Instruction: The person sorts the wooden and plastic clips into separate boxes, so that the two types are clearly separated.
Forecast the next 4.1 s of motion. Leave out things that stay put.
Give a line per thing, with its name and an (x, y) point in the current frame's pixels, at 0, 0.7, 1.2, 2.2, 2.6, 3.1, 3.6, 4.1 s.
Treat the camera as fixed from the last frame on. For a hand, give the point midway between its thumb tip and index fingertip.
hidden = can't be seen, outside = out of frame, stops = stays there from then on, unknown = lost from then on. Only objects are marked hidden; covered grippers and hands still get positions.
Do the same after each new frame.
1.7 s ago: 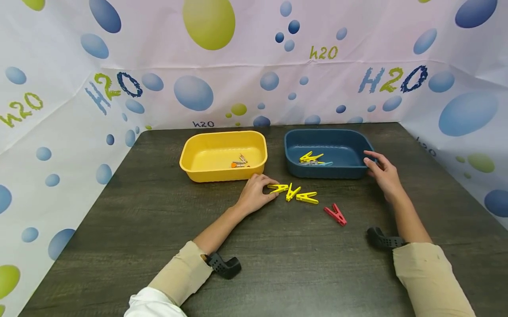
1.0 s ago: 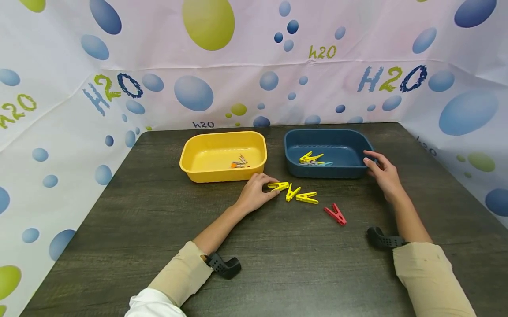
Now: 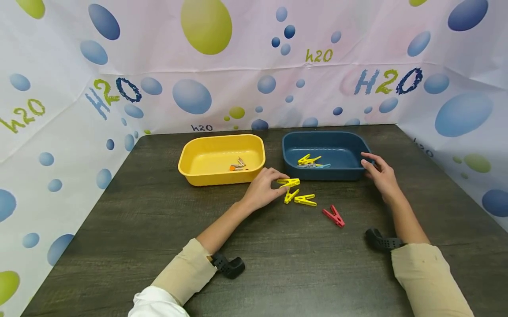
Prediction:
yellow plastic clip: (290, 182) (301, 158) (305, 152) (307, 152) (307, 153) (308, 154) stops
left hand: (289, 184) (299, 159) (304, 153) (306, 153) stops

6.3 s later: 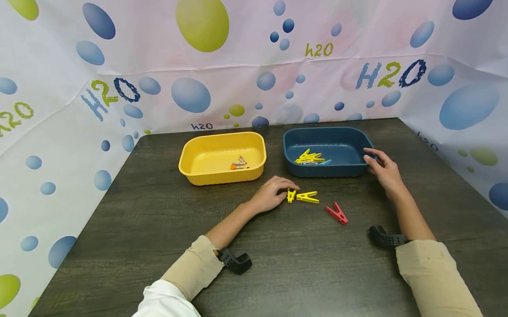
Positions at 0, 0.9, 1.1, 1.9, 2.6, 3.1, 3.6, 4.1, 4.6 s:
yellow plastic clip: (291, 195) (291, 195) (291, 193) (293, 186) (301, 181) (308, 175) (315, 162) (317, 150) (317, 152)
left hand: (293, 191) (289, 195) (288, 193) (290, 187) (297, 182) (304, 177) (311, 164) (315, 151) (315, 152)

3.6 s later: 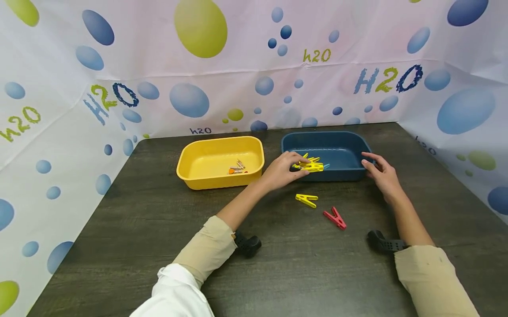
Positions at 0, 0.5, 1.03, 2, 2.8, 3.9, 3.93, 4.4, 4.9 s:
yellow plastic clip: (313, 166) (315, 154) (315, 156) (316, 165) stops
left hand: (309, 168) (313, 155) (313, 156) (314, 155) (313, 191) (307, 201) stops

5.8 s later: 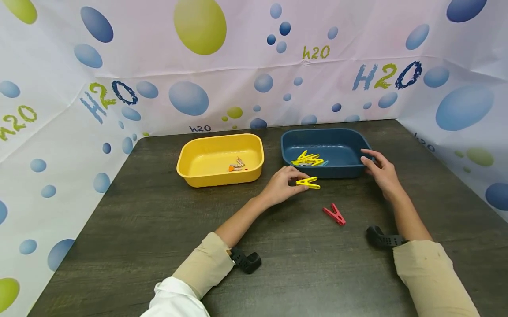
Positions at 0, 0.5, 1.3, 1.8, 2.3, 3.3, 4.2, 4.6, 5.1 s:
yellow plastic clip: (308, 182) (305, 173) (310, 151) (307, 155) (308, 156) (308, 155) (303, 162) stops
left hand: (308, 184) (306, 174) (311, 152) (308, 155) (308, 156) (308, 156) (311, 154) (329, 167) (338, 199)

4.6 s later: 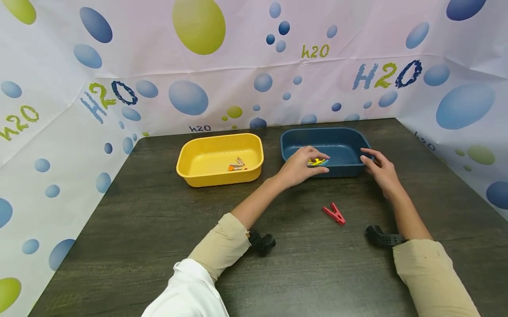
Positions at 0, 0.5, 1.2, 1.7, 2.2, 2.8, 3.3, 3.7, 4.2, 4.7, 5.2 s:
red plastic clip: (336, 214) (336, 214) (336, 214) (338, 212) (338, 209) (339, 200) (339, 195) (336, 186) (331, 173) (326, 158) (312, 151)
left hand: (328, 166) (338, 198) (336, 212) (335, 210) (334, 207) (334, 200) (335, 195) (332, 186) (327, 173) (322, 158) (310, 152)

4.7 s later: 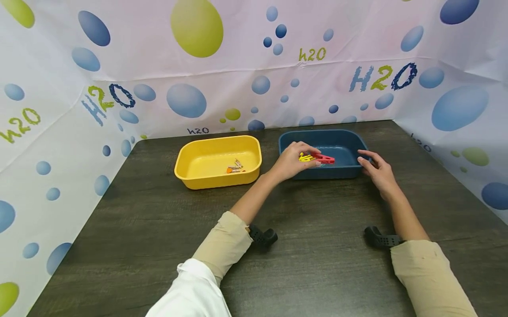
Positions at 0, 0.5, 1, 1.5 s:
red plastic clip: (324, 159) (310, 153) stops
left hand: (320, 160) (308, 154) stops

